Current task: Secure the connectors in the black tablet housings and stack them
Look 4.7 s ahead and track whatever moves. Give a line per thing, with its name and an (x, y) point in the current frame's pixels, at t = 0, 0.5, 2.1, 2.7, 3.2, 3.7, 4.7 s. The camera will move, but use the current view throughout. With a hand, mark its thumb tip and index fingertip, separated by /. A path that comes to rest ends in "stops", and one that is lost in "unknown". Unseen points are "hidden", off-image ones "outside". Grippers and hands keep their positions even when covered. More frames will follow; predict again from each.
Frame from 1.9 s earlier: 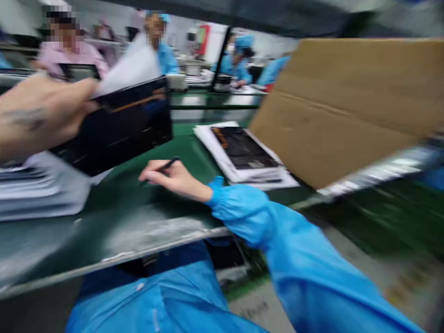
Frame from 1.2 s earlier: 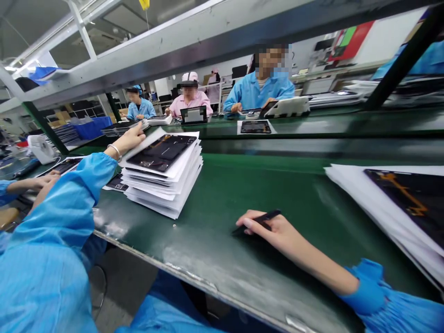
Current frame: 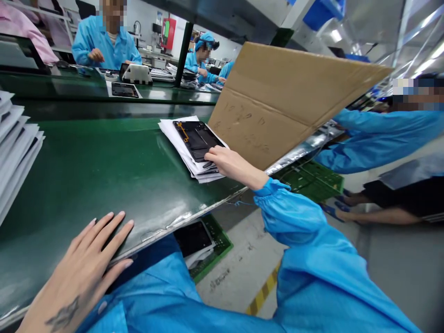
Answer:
black tablet housing with white sheet: (198, 139) (195, 142) (146, 143) (98, 169) outside outside outside
black pointed stick tool: hidden hidden (164, 159) (176, 210) (124, 262) (121, 251) (77, 268)
left hand: (128, 263)/(131, 223) (130, 262)/(133, 223) (143, 131)/(149, 138) unknown
right hand: (217, 161)/(207, 165) (221, 159)/(212, 164) (160, 155)/(155, 159) (139, 212)/(132, 210) (99, 257)/(79, 257) (103, 249)/(83, 249) (65, 250)/(59, 266)

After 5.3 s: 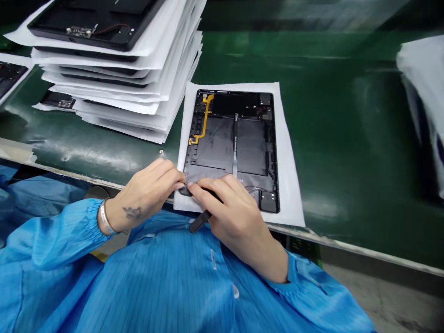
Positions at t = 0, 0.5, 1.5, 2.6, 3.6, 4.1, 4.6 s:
black tablet housing with white sheet: (232, 150) (232, 150) (215, 151) (214, 146) (218, 148) (220, 148) (225, 152)
black pointed stick tool: (201, 220) (193, 218) hidden hidden hidden hidden (315, 243)
left hand: (182, 184)/(183, 185) (170, 187)/(181, 180) (187, 197)/(192, 170) (189, 198)/(196, 170) (188, 198)/(196, 171) (188, 197)/(196, 171) (178, 196)/(190, 189)
right hand: (204, 193)/(186, 189) (195, 196)/(183, 187) (228, 206)/(212, 196) (196, 197)/(191, 196) (207, 195)/(189, 188) (198, 197)/(188, 192) (308, 238)/(231, 191)

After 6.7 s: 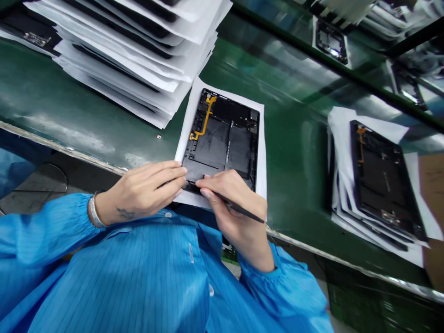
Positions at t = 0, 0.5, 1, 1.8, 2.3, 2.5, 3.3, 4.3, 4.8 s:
black tablet housing with white sheet: (223, 145) (222, 146) (224, 142) (223, 145) (224, 149) (227, 146) (254, 154) hidden hidden
black pointed stick tool: (230, 203) (249, 209) (250, 211) (237, 240) (256, 220) (239, 205) (278, 217) (240, 216) (322, 241)
left hand: (177, 188)/(187, 181) (193, 188)/(199, 181) (194, 192)/(201, 183) (195, 192)/(202, 183) (165, 172)/(182, 170) (163, 176)/(180, 177) (234, 123)/(209, 127) unknown
right hand: (204, 189)/(196, 191) (222, 194)/(213, 194) (221, 195)/(213, 194) (215, 208)/(205, 203) (216, 196)/(208, 196) (210, 190)/(203, 190) (246, 195)/(238, 197) (224, 204)/(212, 203) (332, 226)/(328, 198)

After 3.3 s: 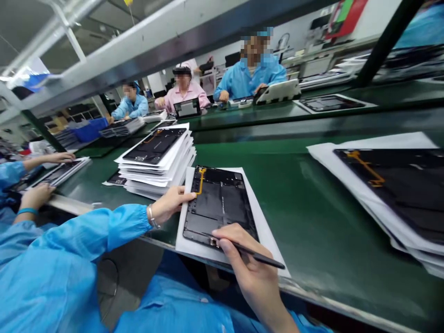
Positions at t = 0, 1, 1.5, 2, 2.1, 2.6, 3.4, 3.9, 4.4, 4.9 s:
black tablet housing with white sheet: (221, 208) (145, 153) stops
black tablet housing with white sheet: (402, 190) (402, 190) (402, 190) (422, 189) (421, 187) (423, 176) outside outside (422, 181) (397, 182)
black pointed stick tool: (250, 252) (222, 256) (320, 280) (418, 263) (440, 259) outside outside outside outside outside
left hand: (204, 193)/(200, 198) (147, 122)/(144, 109) (190, 234)/(218, 234) (193, 236)/(217, 231) (194, 236)/(217, 231) (248, 239)/(264, 229) (404, 172)/(392, 172) outside/(435, 201) (386, 209)/(372, 213) (382, 206)/(373, 211)
right hand: (221, 237)/(212, 238) (207, 246)/(197, 246) (327, 262)/(281, 228) outside outside outside outside outside outside/(425, 231) (413, 233)/(401, 229)

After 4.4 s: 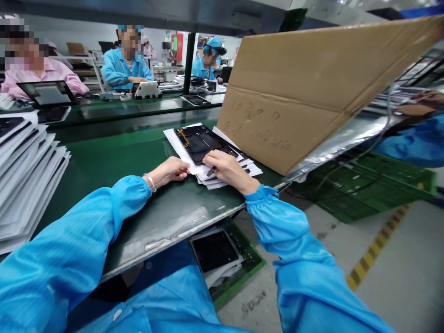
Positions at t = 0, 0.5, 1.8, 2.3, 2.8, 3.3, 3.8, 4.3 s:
black tablet housing with white sheet: (203, 143) (196, 146) (83, 216) (63, 229) (27, 231) (34, 226) (40, 221) (36, 221)
black pointed stick tool: (211, 171) (212, 172) (242, 151) (212, 170) (97, 287) (103, 274) (78, 265) (79, 260)
left hand: (195, 162)/(193, 166) (193, 161)/(193, 165) (73, 234)/(80, 207) (65, 240)/(60, 200) (44, 270)/(54, 265) (63, 258)/(57, 269) (56, 246)/(58, 253) (56, 255)/(60, 253)
right hand: (217, 166)/(204, 168) (201, 171)/(199, 170) (235, 138)/(225, 149) (199, 162)/(197, 156) (82, 278)/(62, 280) (94, 260)/(70, 260) (75, 250)/(66, 262) (74, 246)/(66, 259)

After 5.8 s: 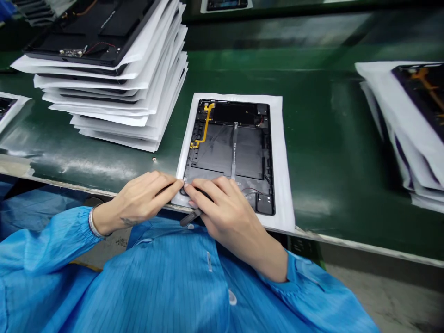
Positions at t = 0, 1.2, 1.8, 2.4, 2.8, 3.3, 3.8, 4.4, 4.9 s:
black tablet housing with white sheet: (231, 155) (217, 149) (216, 149) (211, 152) (212, 152) (216, 154) (218, 156) (220, 153) (218, 151)
black pointed stick tool: (191, 217) hidden hidden hidden hidden hidden (234, 254) (258, 252) (232, 197)
left hand: (171, 194)/(187, 185) (185, 196)/(196, 177) (185, 196)/(196, 176) (184, 195)/(196, 176) (185, 195)/(196, 177) (184, 195)/(195, 175) (177, 197)/(192, 188) (179, 198)/(196, 190) (192, 199)/(202, 189)
right hand: (193, 200)/(183, 189) (208, 194)/(194, 189) (198, 195)/(197, 196) (207, 186)/(194, 186) (206, 194)/(192, 190) (217, 189)/(205, 175) (205, 222)/(196, 205) (231, 213)/(216, 205) (206, 187)/(197, 192)

